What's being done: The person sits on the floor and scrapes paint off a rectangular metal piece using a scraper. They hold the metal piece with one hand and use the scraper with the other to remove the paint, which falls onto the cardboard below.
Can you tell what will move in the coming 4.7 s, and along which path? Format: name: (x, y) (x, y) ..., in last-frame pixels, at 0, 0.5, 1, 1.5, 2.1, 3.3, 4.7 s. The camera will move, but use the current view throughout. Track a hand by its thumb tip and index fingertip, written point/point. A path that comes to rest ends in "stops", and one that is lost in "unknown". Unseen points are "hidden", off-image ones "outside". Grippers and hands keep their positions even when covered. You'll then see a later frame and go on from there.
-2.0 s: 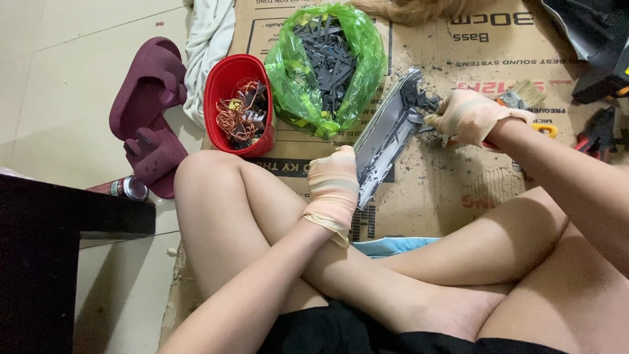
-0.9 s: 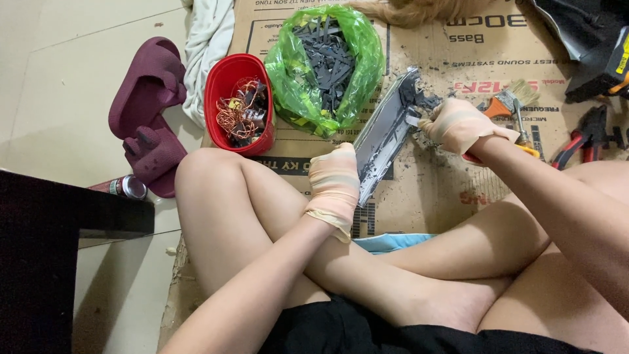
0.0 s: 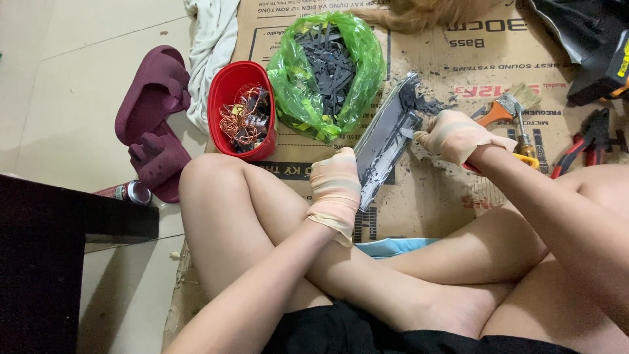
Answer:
yellow-handled scraper knife: (471, 148) (470, 153) (465, 159) (463, 161) (460, 167) (490, 127) (487, 132)
left hand: (343, 159)/(340, 163) (344, 160)/(343, 163) (346, 160)/(345, 161) (348, 159)/(347, 160) (349, 160)/(348, 159) (345, 170)/(345, 167) (354, 172)/(346, 154)
right hand: (418, 138)/(426, 139) (415, 139)/(424, 142) (412, 144)/(421, 147) (411, 146)/(420, 150) (411, 153)/(416, 162) (428, 115)/(445, 129) (423, 136)/(426, 131)

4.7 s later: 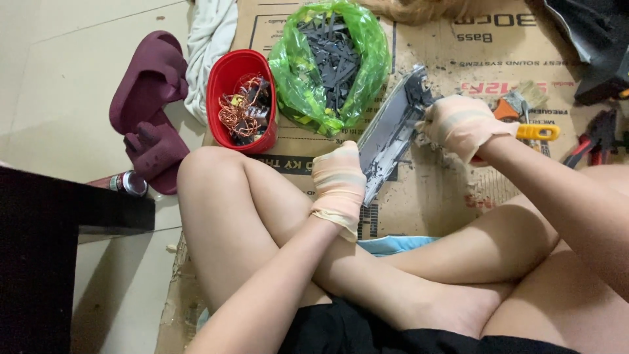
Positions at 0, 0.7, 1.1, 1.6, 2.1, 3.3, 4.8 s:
yellow-handled scraper knife: (489, 129) (490, 127) (470, 158) (474, 163) (479, 165) (510, 163) (486, 141)
left hand: (355, 167)/(346, 148) (349, 168)/(342, 150) (352, 165)/(346, 148) (351, 163)/(347, 147) (351, 160)/(348, 145) stops
right hand: (425, 131)/(428, 126) (432, 121)/(435, 119) (411, 153)/(414, 151) (415, 151)/(422, 152) (421, 148)/(426, 149) (447, 146)/(462, 155) (422, 132)/(432, 136)

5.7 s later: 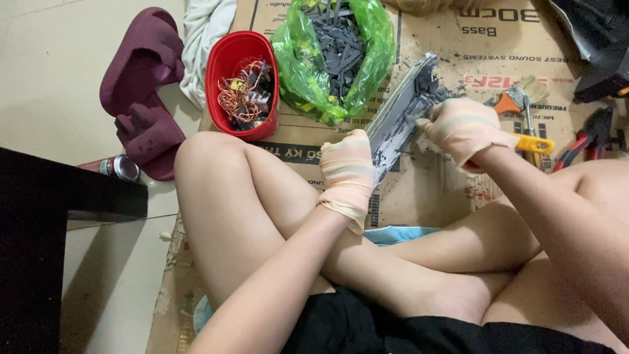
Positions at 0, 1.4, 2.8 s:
rectangular gray metal piece: (401, 118) (404, 117) (416, 58)
yellow-handled scraper knife: (484, 135) (474, 145) (479, 131)
left hand: (353, 146)/(356, 147) (355, 151)/(350, 132) (362, 93)/(374, 78)
right hand: (418, 124)/(432, 129) (412, 147)/(422, 149) (436, 98)/(442, 106)

